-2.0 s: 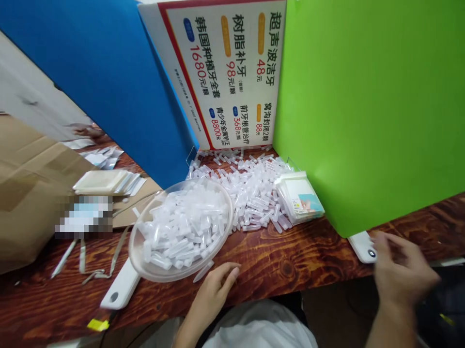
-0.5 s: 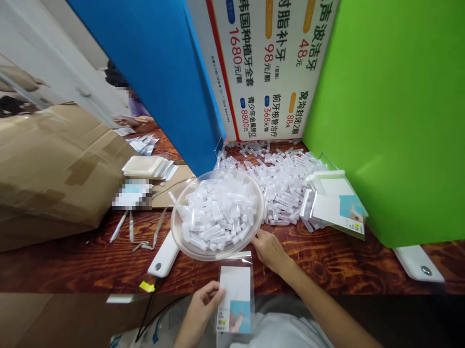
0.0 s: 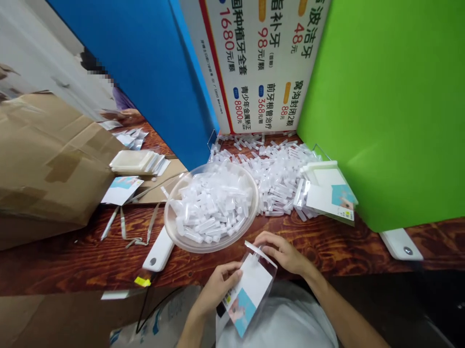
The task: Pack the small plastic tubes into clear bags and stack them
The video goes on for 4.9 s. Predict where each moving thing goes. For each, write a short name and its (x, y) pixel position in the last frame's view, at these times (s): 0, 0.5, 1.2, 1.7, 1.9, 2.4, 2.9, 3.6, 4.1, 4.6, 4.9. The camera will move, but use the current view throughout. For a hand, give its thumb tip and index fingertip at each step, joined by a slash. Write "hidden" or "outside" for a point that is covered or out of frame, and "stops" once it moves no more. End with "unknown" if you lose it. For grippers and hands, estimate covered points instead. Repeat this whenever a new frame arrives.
clear bag with printed card: (248, 290) (239, 296) (212, 297) (222, 297) (211, 302) (196, 296) (224, 292) (352, 273) hidden hidden hidden
clear bag with printed card: (331, 191) (331, 191) (331, 191) (331, 191) (331, 191) (331, 191) (331, 191) (331, 191) (302, 202) (263, 240) (268, 252)
left hand: (245, 272)/(250, 271) (233, 280)/(237, 274) (207, 281)/(213, 276) (218, 286)/(224, 278) (201, 292)/(211, 282) (183, 289)/(194, 276) (218, 273)/(227, 267) (318, 245)/(315, 243) (298, 209)/(298, 218) (251, 239)/(254, 241) (261, 235)/(263, 237)
right hand: (260, 249)/(255, 249) (237, 253)/(237, 255) (237, 255)/(233, 251) (234, 262)/(239, 261) (227, 255)/(222, 259) (236, 228)/(232, 228) (239, 253)/(242, 241) (367, 273)/(358, 268) unknown

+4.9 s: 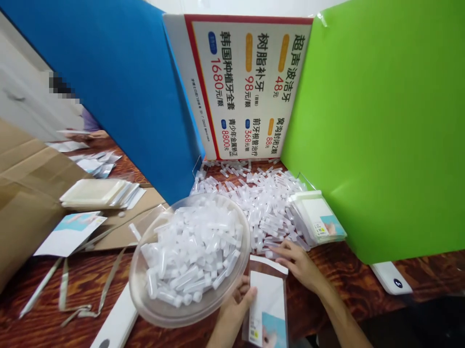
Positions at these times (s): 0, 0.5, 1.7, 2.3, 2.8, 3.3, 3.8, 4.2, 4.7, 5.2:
clear bag with printed card: (267, 307) (267, 317) (253, 324) (249, 328) (261, 312) (300, 309) hidden hidden hidden hidden
clear bag with printed card: (320, 217) (320, 217) (320, 217) (320, 217) (320, 217) (320, 217) (320, 217) (321, 215) (275, 261) (264, 292)
left hand: (258, 285)/(259, 286) (266, 294)/(269, 289) (244, 301)/(251, 286) (234, 312)/(239, 293) (254, 283)/(256, 285) (295, 288)/(291, 281) (281, 265)/(280, 272) (279, 271)/(278, 280) (276, 257)/(273, 256) (268, 284)/(261, 274)
right hand: (278, 256)/(268, 247) (269, 283)/(272, 280) (258, 275)/(255, 279) (230, 267)/(226, 266) (280, 247)/(278, 244) (309, 283)/(305, 283) outside/(461, 273) (330, 240)/(322, 228) (296, 289)/(289, 284) (290, 253)/(284, 250)

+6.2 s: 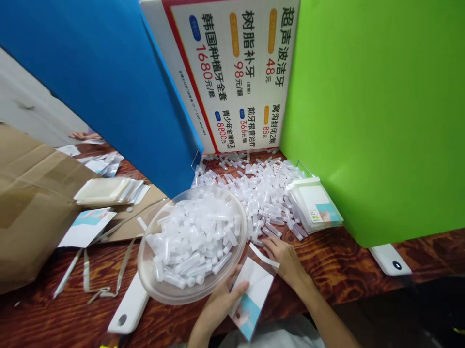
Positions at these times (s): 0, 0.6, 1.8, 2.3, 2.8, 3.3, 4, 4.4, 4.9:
clear bag with printed card: (251, 294) (241, 315) (268, 290) (292, 286) (434, 246) hidden hidden hidden hidden
clear bag with printed card: (319, 204) (319, 204) (319, 204) (319, 204) (319, 204) (319, 204) (258, 281) (260, 288) (266, 304)
small plastic tube: hidden hidden hidden hidden hidden hidden hidden (276, 237) (278, 249)
left hand: (247, 281)/(247, 270) (229, 314)/(241, 295) (271, 288)/(268, 276) (298, 282)/(294, 267) (293, 270)/(294, 257) (277, 269)/(279, 261) (252, 278)/(255, 278) (253, 286)/(259, 285) (260, 291)/(258, 300)
right hand: (268, 248)/(259, 245) (250, 264)/(243, 271) (290, 258)/(289, 236) (318, 270)/(305, 260) outside (322, 224)/(312, 219) (272, 232)/(272, 229) (277, 238)/(274, 236) (278, 249)/(278, 243)

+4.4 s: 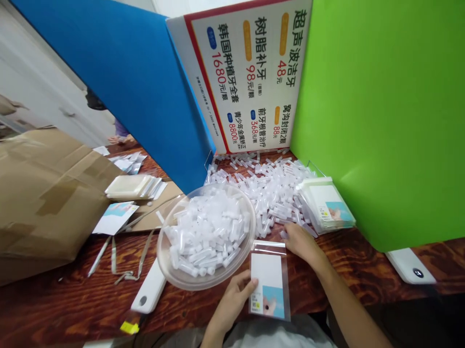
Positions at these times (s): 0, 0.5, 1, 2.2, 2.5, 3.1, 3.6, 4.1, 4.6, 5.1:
clear bag with printed card: (268, 282) (273, 298) (260, 304) (253, 311) (251, 313) (253, 316) (275, 298) (282, 289) (283, 280) (461, 291)
small plastic tube: (284, 235) (286, 245) hidden hidden hidden hidden hidden hidden hidden hidden
small plastic tube: hidden hidden hidden hidden hidden (250, 252) (294, 262) hidden hidden hidden
left hand: (261, 278)/(266, 279) (268, 285)/(266, 294) (264, 279)/(271, 273) (249, 285)/(259, 267) (241, 290)/(250, 263) (241, 290)/(249, 267) (276, 273)/(276, 257) (286, 268)/(286, 257) (287, 253)/(286, 253) (292, 252)/(291, 242)
right hand: (285, 236)/(282, 234) (286, 245)/(286, 240) (263, 262)/(256, 257) (257, 261)/(254, 269) (236, 246)/(236, 252) (247, 245)/(247, 231) (297, 255)/(295, 253) (302, 254)/(300, 254) (299, 260)/(289, 253) outside

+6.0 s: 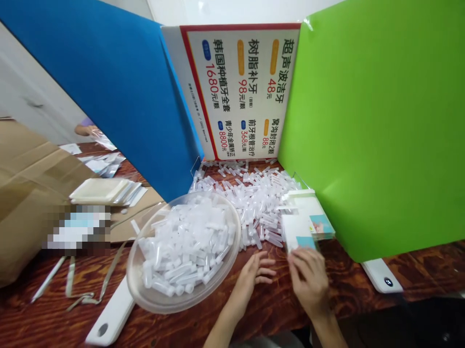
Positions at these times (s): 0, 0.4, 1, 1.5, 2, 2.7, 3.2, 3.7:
clear bag with printed card: (299, 232) (246, 287) (247, 294) (249, 311) (234, 343) (233, 346) (230, 344) (228, 342)
left hand: (259, 254)/(269, 254) (244, 289)/(245, 287) (247, 299)/(249, 297) (241, 306)/(246, 301) (242, 287)/(252, 299) (244, 307)/(252, 284) unknown
right hand: (292, 262)/(284, 259) (276, 243)/(272, 235) (280, 256)/(267, 244) (269, 276)/(261, 271) (262, 296)/(239, 292) (241, 304)/(239, 274) (221, 253)/(220, 258) (256, 256)/(261, 245)

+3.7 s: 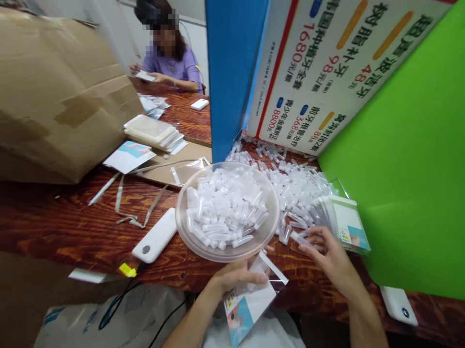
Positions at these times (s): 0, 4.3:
right hand: (299, 243)/(301, 235) (315, 160)/(318, 159)

